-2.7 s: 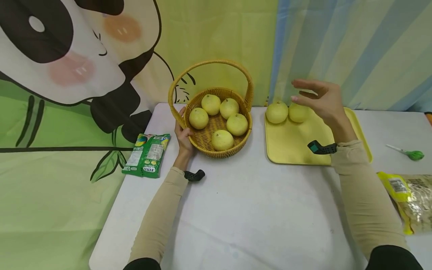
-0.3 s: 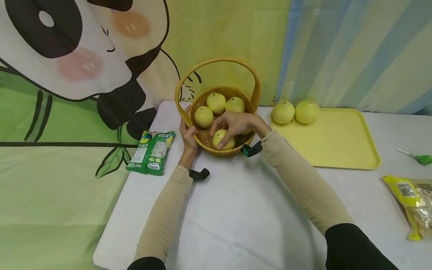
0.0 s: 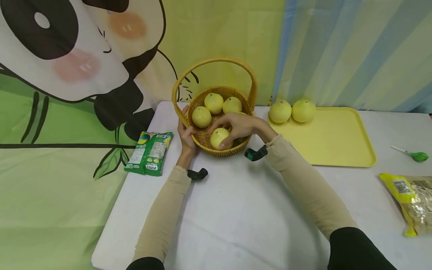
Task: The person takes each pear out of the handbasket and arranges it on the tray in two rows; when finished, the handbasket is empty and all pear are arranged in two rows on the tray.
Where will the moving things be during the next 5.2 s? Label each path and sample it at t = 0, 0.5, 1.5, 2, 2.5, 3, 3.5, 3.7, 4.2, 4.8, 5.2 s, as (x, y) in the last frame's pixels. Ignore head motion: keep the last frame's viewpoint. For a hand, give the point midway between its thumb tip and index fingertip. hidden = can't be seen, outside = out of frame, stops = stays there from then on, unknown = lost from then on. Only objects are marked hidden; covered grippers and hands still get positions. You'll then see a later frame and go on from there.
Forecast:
yellow pear: (221, 139) (259, 122) (332, 110) stops
yellow pear: (241, 124) (241, 124) (241, 124) (241, 124) (241, 124) (241, 124) (241, 124) (239, 123) (238, 125) (234, 131) (236, 124)
right hand: (213, 140) (254, 120) (330, 102) (325, 105) (327, 98) (282, 99) (232, 118) (229, 121) (230, 124) (227, 130) (230, 124)

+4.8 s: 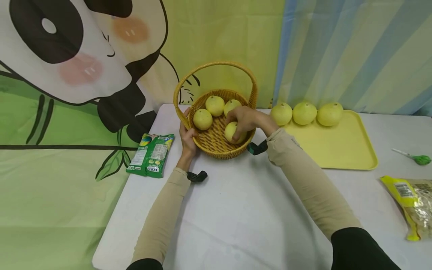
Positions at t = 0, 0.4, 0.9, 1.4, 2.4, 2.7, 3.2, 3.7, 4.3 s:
yellow pear: (235, 133) (237, 126) (278, 126) (334, 116) (358, 116) stops
right hand: (228, 132) (230, 126) (272, 125) (329, 112) (356, 108) (355, 107) (358, 106) (336, 91) (242, 109)

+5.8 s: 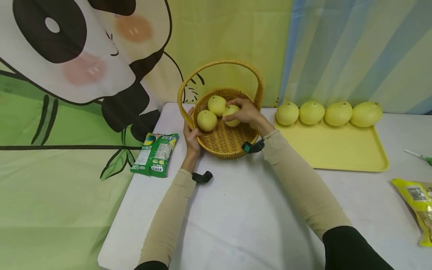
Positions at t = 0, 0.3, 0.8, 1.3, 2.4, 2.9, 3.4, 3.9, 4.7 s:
yellow pear: hidden (230, 117) (247, 121) (287, 123) (292, 133) stops

